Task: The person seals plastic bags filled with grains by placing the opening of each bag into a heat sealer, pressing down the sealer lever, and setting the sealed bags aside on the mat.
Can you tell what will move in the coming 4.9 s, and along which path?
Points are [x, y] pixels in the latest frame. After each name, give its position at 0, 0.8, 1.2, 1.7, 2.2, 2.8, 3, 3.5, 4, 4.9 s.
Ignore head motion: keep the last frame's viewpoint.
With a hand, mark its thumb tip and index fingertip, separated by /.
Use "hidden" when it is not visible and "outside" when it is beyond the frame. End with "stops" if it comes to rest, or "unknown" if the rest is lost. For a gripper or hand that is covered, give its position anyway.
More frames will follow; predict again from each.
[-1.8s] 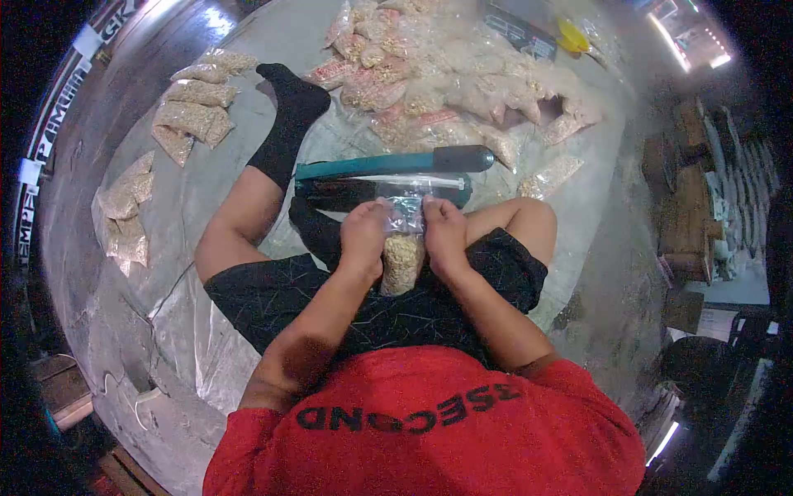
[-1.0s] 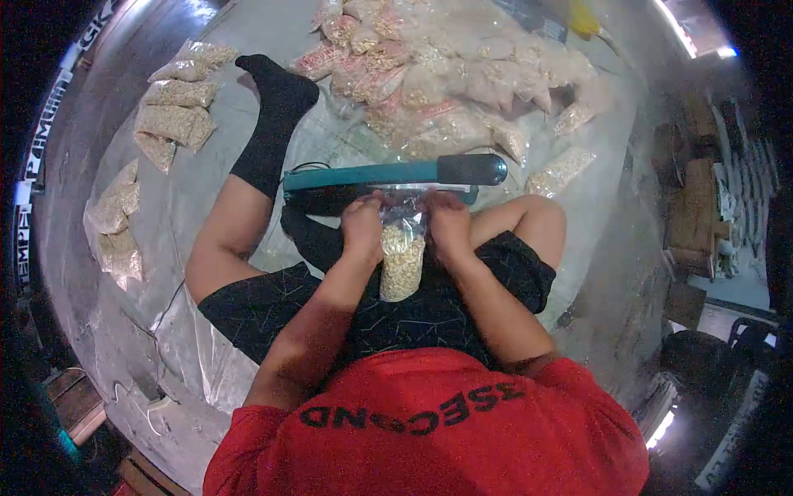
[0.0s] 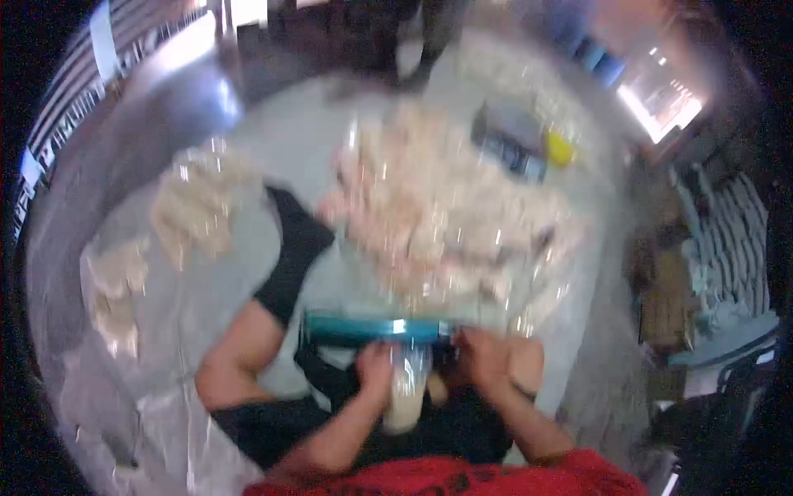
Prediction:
clear bag of grains: [406, 391] [409, 385] [404, 391] [408, 385] [430, 420] [352, 434] [321, 413] [321, 414] [158, 275] [191, 233]
left hand: [388, 342]/[393, 346] [391, 344]/[397, 347] [390, 342]/[395, 348] [390, 334]/[396, 339] [425, 412]/[433, 412] [298, 385]/[320, 380] [285, 375]/[293, 366] [285, 370]/[289, 357] [175, 290]/[160, 266] [245, 296]/[230, 277]
right hand: [464, 339]/[464, 339] [452, 338]/[463, 331] [449, 337]/[458, 329] [456, 355]/[457, 337] [417, 446]/[411, 421] [380, 470]/[372, 457] [381, 462]/[373, 446] [382, 467]/[373, 453] [399, 444]/[394, 435] [531, 356]/[544, 345]

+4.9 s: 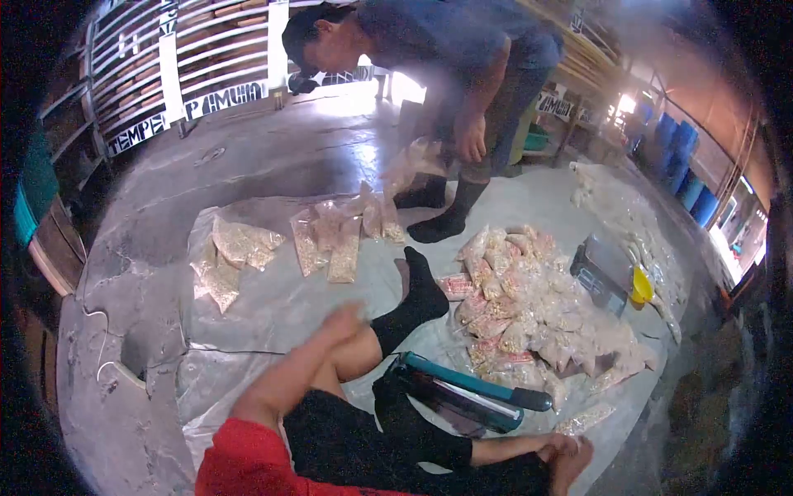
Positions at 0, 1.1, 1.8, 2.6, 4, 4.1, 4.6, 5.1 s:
clear bag of grains: [586, 419] [598, 413] [456, 476] [483, 457] [478, 453] [473, 450] [462, 441] [466, 439]
left hand: [367, 319]/[359, 300] [383, 381]/[370, 355] [453, 457]/[452, 453] [464, 426]/[461, 424] [474, 412]/[470, 418] [473, 408]/[471, 412] [462, 398]/[463, 400] [462, 403]/[467, 406]
right hand: [567, 445]/[581, 440] [640, 399]/[632, 407] [478, 468]/[463, 473] [505, 440]/[498, 436] [501, 425]/[495, 428] [502, 419]/[494, 423] [489, 412]/[484, 412] [490, 411]/[484, 413]

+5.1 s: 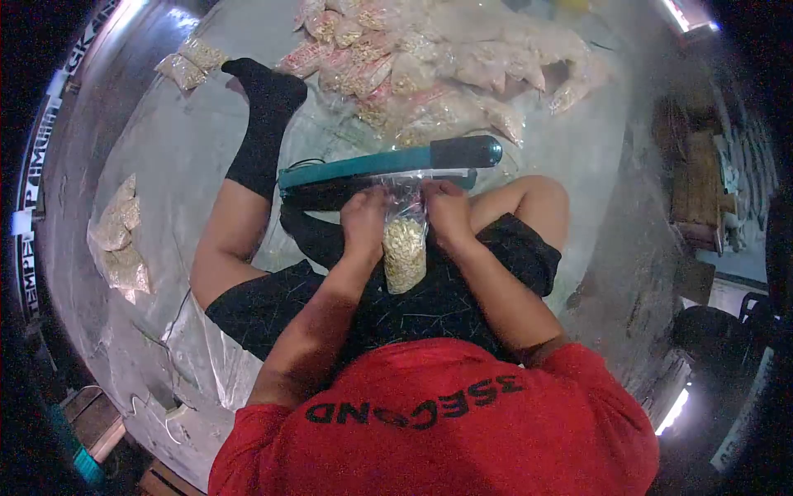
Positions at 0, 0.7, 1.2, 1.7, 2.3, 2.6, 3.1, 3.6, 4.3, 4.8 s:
teal heat sealer: [379, 174] [379, 174] [370, 175] [365, 176] [363, 173] [365, 175] [380, 172] stops
clear bag of grains: [404, 244] [403, 245] [409, 251] [416, 253] [415, 251] [413, 250] [410, 241] [383, 256] [142, 116] [183, 106]
left hand: [380, 192]/[389, 191] [383, 189]/[391, 197] [380, 190]/[388, 192] [378, 190]/[387, 192] [376, 187]/[385, 189] [377, 189]/[386, 192] [378, 190]/[386, 193] [248, 269]/[284, 239] [140, 112]/[132, 105] [310, 188]/[305, 178]
right hand: [424, 183]/[418, 187] [482, 175]/[502, 160] [446, 153]/[458, 144] [445, 154]/[451, 153] [445, 148]/[452, 150] [447, 151]/[456, 152] [471, 188]/[508, 164] [401, 324]/[383, 288] [542, 124]/[543, 122] [572, 111]/[576, 109]

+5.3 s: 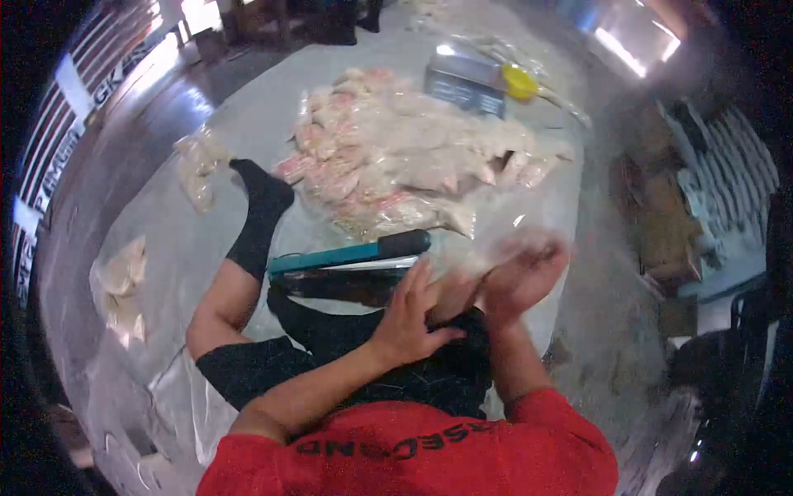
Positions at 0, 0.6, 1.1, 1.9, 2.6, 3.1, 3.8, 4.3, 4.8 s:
clear bag of grains: [477, 267] [351, 368] [356, 355] [363, 330] [356, 345] [359, 351] [367, 329] stops
left hand: [460, 328]/[438, 272] [318, 358]/[322, 351] [309, 332]/[312, 329] [336, 281]/[339, 283] [331, 320]/[338, 318] [324, 319]/[330, 317] [347, 286]/[353, 286] [345, 278]/[352, 282] [346, 276]/[351, 282]
right hand: [526, 245]/[532, 237] [378, 347]/[377, 338] [381, 327]/[376, 322] [379, 273]/[377, 272] [374, 319]/[375, 308] [386, 318]/[382, 315] [389, 276]/[385, 279] [383, 270]/[384, 274] [411, 262]/[423, 253]

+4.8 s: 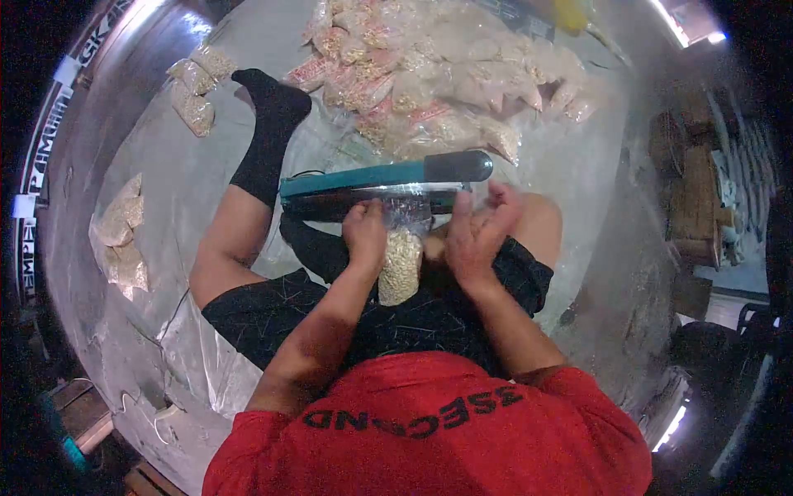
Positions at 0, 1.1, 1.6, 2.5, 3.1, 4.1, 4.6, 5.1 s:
teal heat sealer: [378, 188] [355, 184] [355, 187] [367, 190] [383, 186] stops
clear bag of grains: [400, 257] [422, 266] [429, 260] [418, 246] [431, 250] [169, 124] [182, 112] [182, 112]
clear bag of grains: hidden hidden hidden hidden hidden [646, 104] [646, 104] [602, 87]
left hand: [377, 199]/[382, 206] [372, 197]/[378, 202] [367, 198]/[376, 204] [378, 198]/[382, 202] [397, 251]/[401, 249] [125, 132]/[122, 125] [243, 207]/[225, 188] [267, 192]/[227, 190]
right hand: [471, 194]/[485, 183] [411, 207]/[444, 151] [410, 210]/[443, 153] [452, 199]/[440, 149] [412, 296]/[424, 242] [382, 334]/[391, 300] [560, 163]/[572, 153] [594, 86]/[594, 82]

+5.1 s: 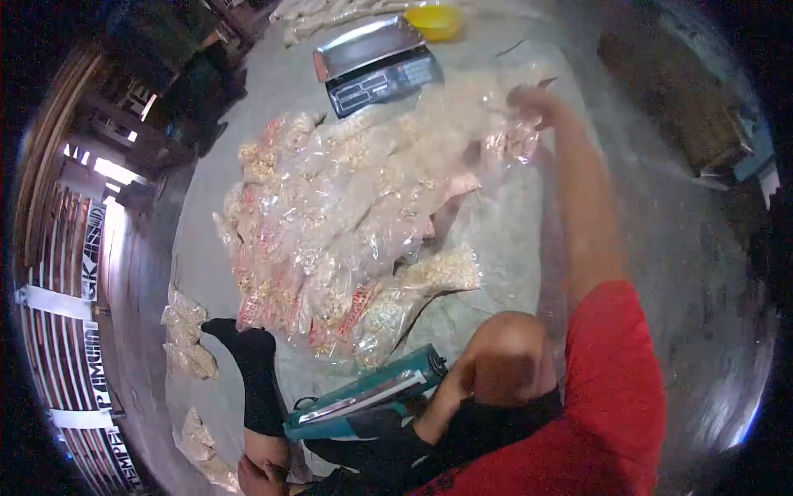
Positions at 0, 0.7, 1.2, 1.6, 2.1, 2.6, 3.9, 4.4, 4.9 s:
clear bag of grains: [523, 89] [562, 89] outside outside outside outside [376, 484] [376, 482] [365, 492]
left hand: [268, 460]/[247, 455] [214, 486]/[184, 471] unknown
right hand: [514, 99]/[511, 89] [585, 67]/[591, 60] outside outside outside [373, 454]/[376, 448] [387, 399]/[389, 399] [387, 403]/[399, 399] [352, 477]/[362, 461]

